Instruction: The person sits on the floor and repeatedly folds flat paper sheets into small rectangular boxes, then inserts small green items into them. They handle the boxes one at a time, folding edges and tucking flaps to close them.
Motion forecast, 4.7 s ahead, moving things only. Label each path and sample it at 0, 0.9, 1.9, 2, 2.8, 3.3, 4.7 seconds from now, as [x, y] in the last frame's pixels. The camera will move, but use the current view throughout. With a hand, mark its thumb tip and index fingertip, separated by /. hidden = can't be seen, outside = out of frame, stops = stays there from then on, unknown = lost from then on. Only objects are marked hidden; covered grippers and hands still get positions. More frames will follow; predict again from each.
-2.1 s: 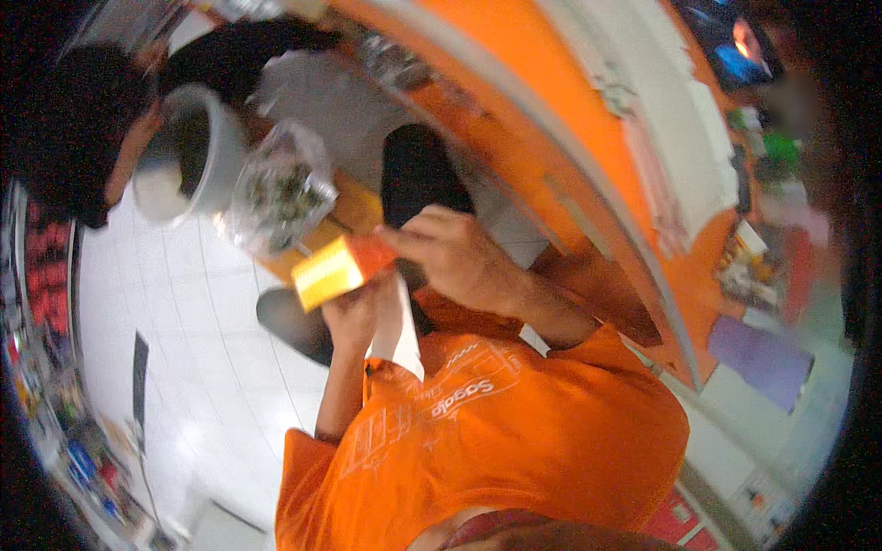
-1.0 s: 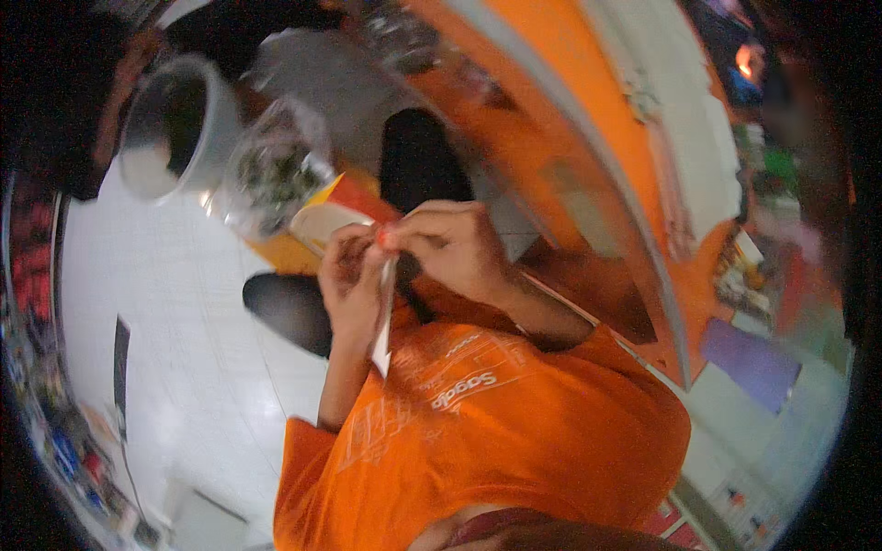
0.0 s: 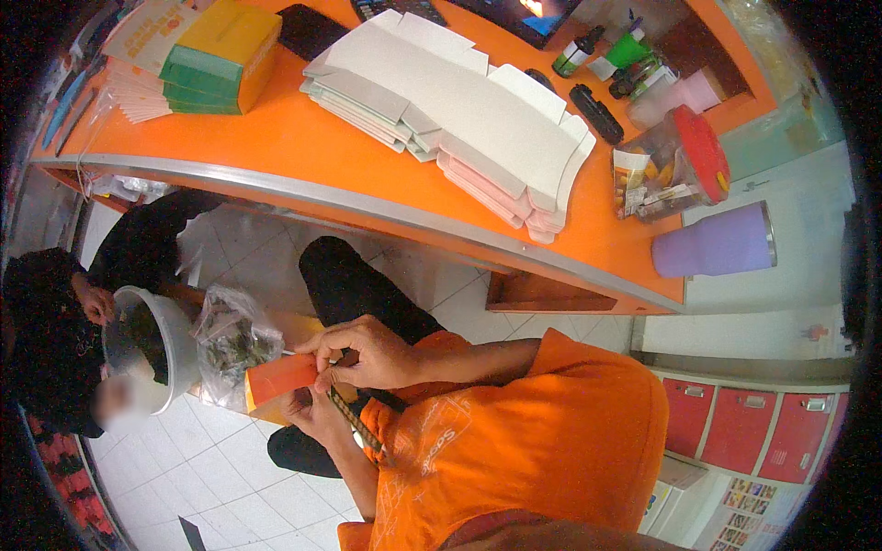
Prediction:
printed yellow, green and orange paper box: [292, 382] [303, 366] [328, 402] [328, 400] [318, 406] [319, 407] [306, 405]
left hand: [310, 374]/[294, 364] [378, 402]/[365, 392] [398, 413]/[392, 410] [394, 413]/[388, 411] [374, 405]/[387, 405] [380, 406]/[377, 399] [302, 401]/[292, 400]
right hand: [322, 384]/[328, 373] [354, 358]/[343, 344] [386, 389]/[374, 378] [385, 389]/[374, 378] [378, 396]/[371, 385] [379, 396]/[369, 385] [320, 375]/[308, 369]

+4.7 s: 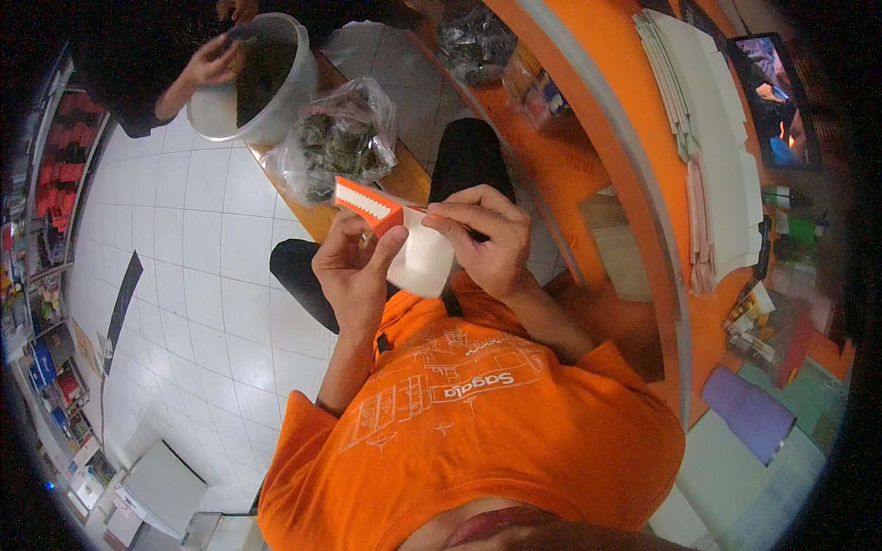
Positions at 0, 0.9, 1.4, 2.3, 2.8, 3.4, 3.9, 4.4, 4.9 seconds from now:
printed yellow, green and orange paper box: [397, 237] [400, 262] [387, 265] [391, 260] [410, 275] [430, 289] [420, 271] [411, 265] [425, 270]
left hand: [396, 231]/[387, 222] [404, 255]/[401, 251] [393, 259]/[389, 247] [381, 259]/[393, 246] [372, 295]/[399, 252] [364, 218]/[381, 220] [361, 202]/[376, 216] [383, 246]/[384, 244] [422, 286]/[393, 241]
right hand: [438, 222]/[434, 207] [424, 255]/[422, 244] [420, 275]/[414, 267] [414, 275]/[409, 227] [420, 242]/[418, 223] [439, 203]/[442, 202] [435, 199]/[431, 201] [443, 234]/[443, 243] [444, 258]/[450, 222]

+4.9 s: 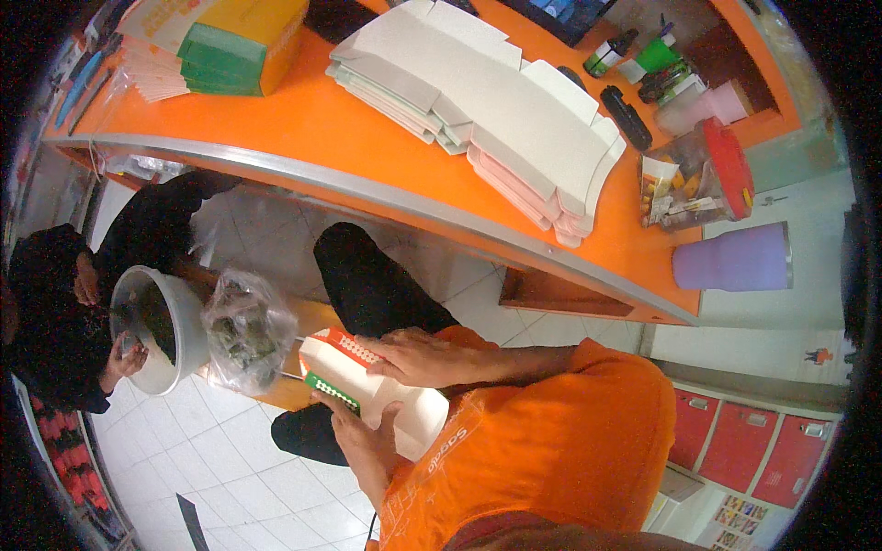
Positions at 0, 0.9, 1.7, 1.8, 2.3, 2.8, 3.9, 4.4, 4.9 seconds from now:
printed yellow, green and orange paper box: [369, 387] [318, 275] [221, 46] [224, 46] [235, 44] [210, 16] stops
paper box blank printed 'joy in every bite': [487, 101] [487, 101] [487, 101] [487, 101] [487, 101] [487, 101] [226, 343] [271, 378] [284, 405]
left hand: [375, 401]/[329, 385] [295, 338]/[233, 299] [329, 364]/[305, 338] [337, 357]/[315, 333] [342, 355]/[320, 335] [334, 351]/[325, 334] [249, 392]/[251, 378] [286, 384]/[292, 393] [300, 380]/[275, 383]
right hand: [374, 370]/[357, 341] [365, 356]/[303, 295] [168, 79]/[177, 57] [173, 77]/[186, 55] [205, 76]/[194, 68] [182, 11]/outside [355, 340]/[309, 300] [356, 440]/[352, 428] [326, 362]/[312, 349]

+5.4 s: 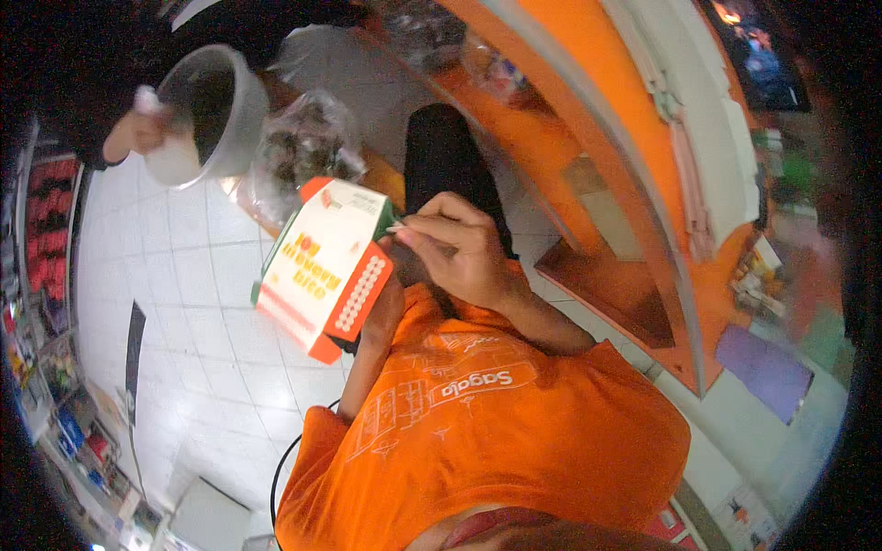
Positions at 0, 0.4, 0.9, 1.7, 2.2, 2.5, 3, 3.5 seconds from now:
paper box blank printed 'joy in every bite': [331, 269] [330, 279] [319, 259] [380, 210] [385, 313] [378, 320] [357, 285] [344, 223]
left hand: [383, 259]/[367, 247] [384, 255]/[366, 238] [369, 253]/[360, 224] [420, 263]/[410, 238] [404, 273]/[393, 253] [391, 272]/[379, 252] [397, 256]/[390, 251] [386, 245]/[399, 248]
right hand: [405, 234]/[406, 224] [410, 235]/[409, 227] [409, 254]/[418, 240] [414, 237]/[413, 228] [412, 258]/[413, 216] [402, 253]/[396, 225] [416, 236]/[407, 216] [410, 242]/[407, 229]

